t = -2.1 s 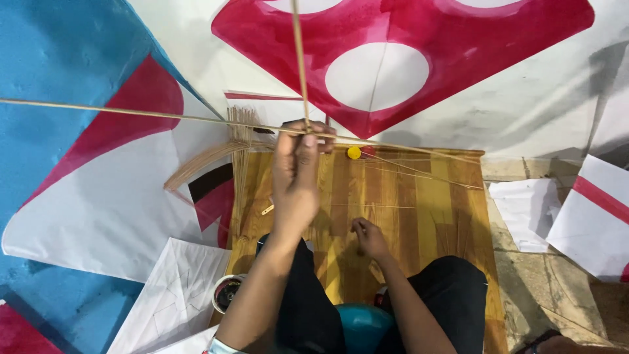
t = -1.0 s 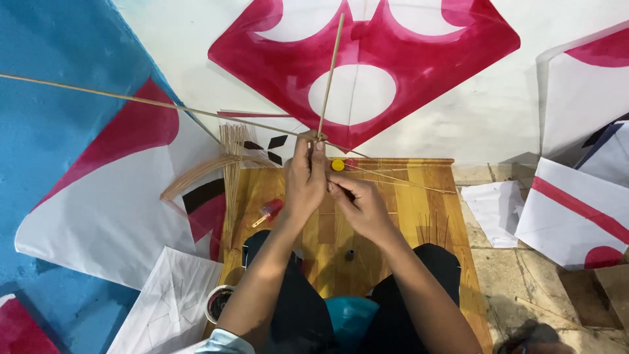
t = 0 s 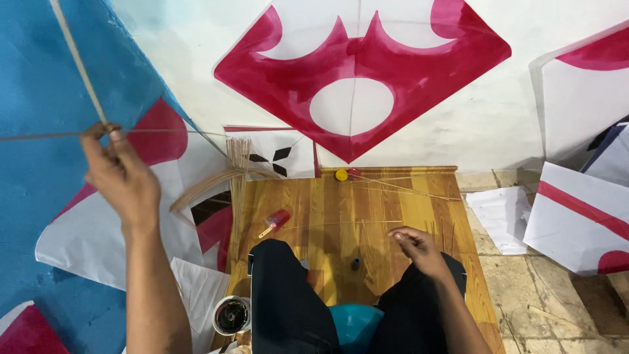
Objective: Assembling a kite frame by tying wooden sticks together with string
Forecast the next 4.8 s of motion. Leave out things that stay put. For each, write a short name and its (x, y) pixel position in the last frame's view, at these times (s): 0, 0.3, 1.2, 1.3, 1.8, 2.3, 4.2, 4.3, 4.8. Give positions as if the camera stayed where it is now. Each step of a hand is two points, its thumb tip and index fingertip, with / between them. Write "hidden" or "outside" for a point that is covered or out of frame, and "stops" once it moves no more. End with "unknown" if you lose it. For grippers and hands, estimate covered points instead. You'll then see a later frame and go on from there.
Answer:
crossed bamboo stick kite frame: (107, 129) (92, 153) (363, 231) (388, 252) (418, 330) (426, 324) stops
left hand: (113, 135)/(114, 127) (96, 155)/(99, 148) (365, 233)/(370, 236) (389, 255)/(392, 260) (417, 331)/(412, 328) (393, 259)/(390, 240) (210, 209)/(213, 232) (168, 213)/(174, 235) (161, 249)/(130, 242)
right hand: (396, 237)/(388, 236) (423, 222)/(415, 221) (499, 207)/(491, 206) (494, 207)/(486, 207) (465, 215)/(459, 210) (400, 245)/(394, 237) (430, 235)/(424, 238) (439, 232)/(432, 234) (427, 231)/(420, 232)

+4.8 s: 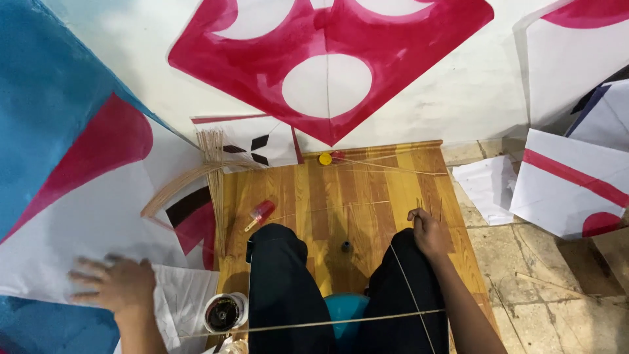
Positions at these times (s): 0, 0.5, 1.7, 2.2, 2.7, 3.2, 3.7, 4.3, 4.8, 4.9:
small knife with pale handle: hidden hidden hidden hidden hidden (322, 207) (295, 195) (305, 227) (313, 247) (319, 243)
left hand: (135, 259)/(98, 255) (220, 239)/(206, 243) unknown
right hand: (418, 218)/(410, 219) (418, 219)/(408, 221) (416, 219)/(408, 221) (418, 218)/(410, 219) (418, 217)/(411, 219) (414, 223)/(408, 222) (407, 224)/(404, 228) (398, 233)/(392, 235) (391, 233)/(391, 233) (391, 231)/(390, 231)

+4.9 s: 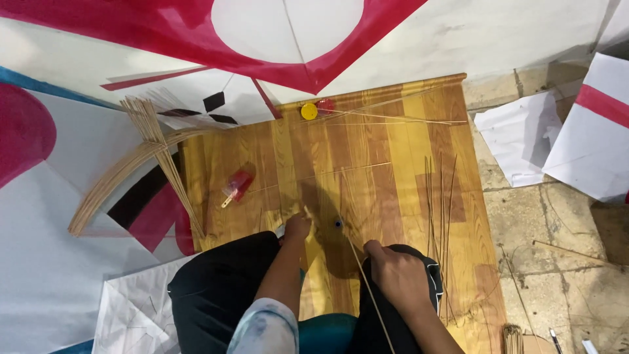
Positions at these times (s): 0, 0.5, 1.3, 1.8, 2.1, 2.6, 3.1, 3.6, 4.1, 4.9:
crossed bamboo stick kite frame: (390, 346) (390, 346) outside (298, 349) (175, 343) outside outside outside outside outside
small knife with pale handle: (308, 213) (331, 205) stops
left hand: (309, 220)/(304, 216) (336, 287)/(313, 309) outside outside/(303, 352) outside/(187, 346) outside outside outside outside outside
right hand: (377, 253)/(375, 253) (379, 250)/(377, 248) (376, 242)/(378, 241) (408, 204)/(388, 191) (363, 283)/(339, 267) (573, 269)/(504, 240) (399, 326)/(391, 265) outside/(383, 328) outside/(393, 341) outside

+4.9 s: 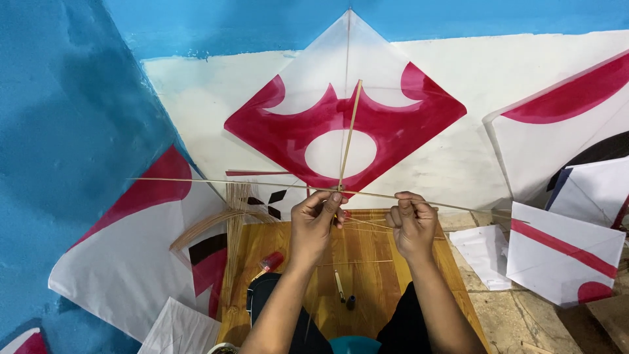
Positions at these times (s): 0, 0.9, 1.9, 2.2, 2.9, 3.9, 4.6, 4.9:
crossed bamboo stick kite frame: (339, 190) (324, 180) (332, 187) (333, 192) (321, 190) (329, 197) stops
left hand: (337, 196)/(342, 198) (324, 189)/(326, 182) (333, 193)/(335, 190) (333, 199)/(335, 199) (321, 194)/(324, 194) (329, 203)/(331, 203) (326, 204)/(329, 205) (325, 206)/(328, 206)
right hand: (403, 197)/(396, 197) (403, 237)/(386, 217) (354, 205)/(337, 188) (344, 210)/(335, 193) (346, 216)/(339, 213) (350, 215)/(342, 211) (346, 218)/(339, 213) (345, 216)/(338, 214)

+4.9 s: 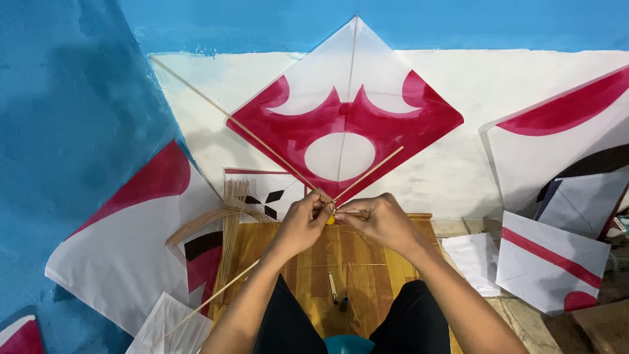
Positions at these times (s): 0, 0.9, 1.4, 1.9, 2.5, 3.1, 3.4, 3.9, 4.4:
crossed bamboo stick kite frame: (332, 203) (335, 207) (335, 208) (336, 209) (331, 209) (322, 214) (304, 183) (296, 162) (311, 203)
left hand: (328, 208)/(331, 208) (330, 218)/(334, 221) (332, 218)/(335, 218) (333, 218)/(334, 222) (324, 215)/(326, 216) (319, 219)/(319, 218) (302, 187)/(300, 186) (295, 169)/(296, 168) (310, 211)/(313, 213)
right hand: (349, 218)/(342, 216) (351, 214)/(344, 210) (350, 214)/(343, 210) (355, 209)/(346, 205) (385, 192)/(377, 189) (394, 174)/(385, 175) (378, 210)/(371, 211) (354, 256)/(345, 249) (415, 198)/(396, 191)

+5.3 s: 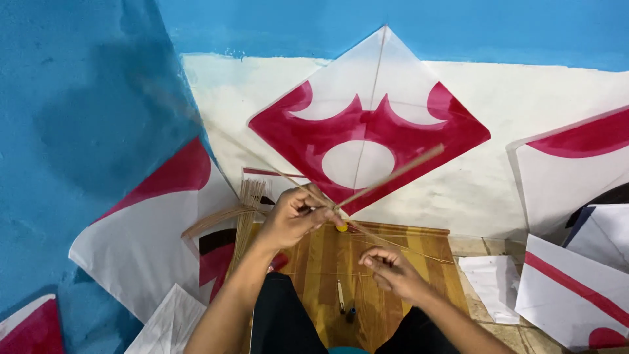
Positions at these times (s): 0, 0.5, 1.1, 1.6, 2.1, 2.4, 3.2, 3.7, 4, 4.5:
crossed bamboo stick kite frame: (334, 207) (336, 197) (354, 246) (329, 192) (322, 210) (345, 245) (347, 202) (347, 193) (346, 203) (348, 237)
left hand: (329, 216)/(328, 211) (332, 203)/(335, 199) (346, 248)/(347, 251) (325, 195)/(323, 196) (318, 216)/(322, 212) (335, 244)/(335, 248) (340, 209)/(343, 203) (340, 200)/(342, 196) (342, 211)/(342, 207) (335, 238)/(342, 242)
right hand: (369, 261)/(362, 265) (375, 296)/(358, 285) (402, 177)/(392, 172) (374, 241)/(366, 249) (404, 245)/(385, 236) (421, 192)/(407, 187) (382, 249)/(374, 257) (366, 283)/(354, 271) (393, 291)/(366, 279) (407, 178)/(393, 173)

